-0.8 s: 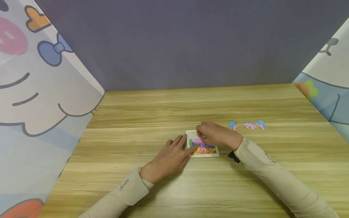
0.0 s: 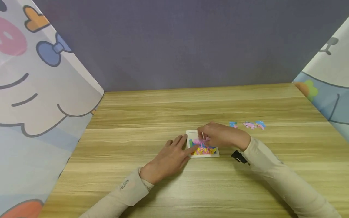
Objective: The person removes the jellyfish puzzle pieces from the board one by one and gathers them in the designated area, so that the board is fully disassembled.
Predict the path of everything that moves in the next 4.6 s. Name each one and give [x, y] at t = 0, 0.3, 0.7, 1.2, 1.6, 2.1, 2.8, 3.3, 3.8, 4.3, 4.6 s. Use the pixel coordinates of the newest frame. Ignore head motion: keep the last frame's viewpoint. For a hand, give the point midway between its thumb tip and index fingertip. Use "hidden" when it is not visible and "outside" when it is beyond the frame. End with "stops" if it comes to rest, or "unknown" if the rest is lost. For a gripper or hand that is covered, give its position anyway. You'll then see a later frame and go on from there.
linked pair of pink, blue and yellow puzzle pieces: [212, 149] [217, 147] [215, 141] [221, 134] [221, 133] [236, 129] [252, 127] [252, 130] [244, 132] [248, 134] [245, 136]
right hand: [206, 145] [215, 141] [215, 136] [221, 130] [219, 129] [236, 126] [253, 122] [252, 128] [239, 128] [251, 134] [248, 135]

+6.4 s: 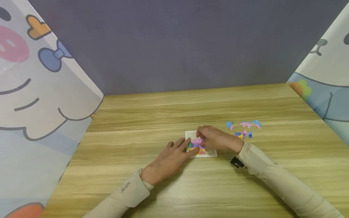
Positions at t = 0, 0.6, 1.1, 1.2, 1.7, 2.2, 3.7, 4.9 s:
pink and purple puzzle piece: [200, 142] [201, 141] [204, 136] [207, 137] [229, 132] [245, 131] [261, 135] hidden
right hand: [200, 143] [202, 142] [204, 136] [207, 138] [229, 134] [250, 132] [265, 135] [232, 129]

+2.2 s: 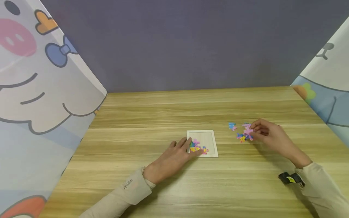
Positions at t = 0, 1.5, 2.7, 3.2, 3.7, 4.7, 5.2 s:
pink and purple puzzle piece: [248, 133] [264, 137] hidden [263, 137] stops
right hand: [253, 133] [268, 137] [235, 130] [196, 139] [195, 145] stops

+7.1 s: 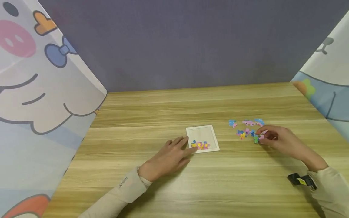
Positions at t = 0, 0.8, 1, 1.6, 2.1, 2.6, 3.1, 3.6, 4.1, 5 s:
green and pink puzzle piece: [259, 139] [267, 140] [267, 140] [268, 142] stops
right hand: [262, 140] [271, 141] [271, 141] [272, 144] [272, 138] [249, 131] [215, 134] [204, 147] stops

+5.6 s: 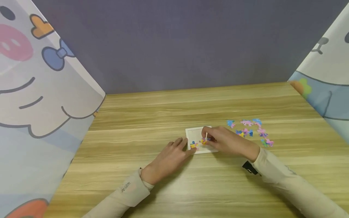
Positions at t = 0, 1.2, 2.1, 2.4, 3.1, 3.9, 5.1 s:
yellow and pink puzzle piece: [204, 141] [242, 136] [251, 139] stops
right hand: [205, 144] [246, 138] [256, 139] [256, 139] [254, 141] [247, 133] [200, 143]

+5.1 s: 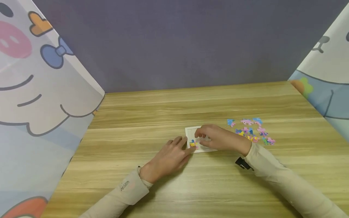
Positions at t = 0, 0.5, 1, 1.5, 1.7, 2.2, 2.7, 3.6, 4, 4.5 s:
yellow puzzle piece with blue tab: [193, 144] [193, 144] [194, 143] [194, 144] [195, 143] [195, 144] [201, 143] [218, 133] [230, 130] [233, 140]
right hand: [199, 142] [197, 152] [198, 149] [196, 149] [194, 146] [198, 149] [201, 147] [220, 135] [232, 133] [237, 143]

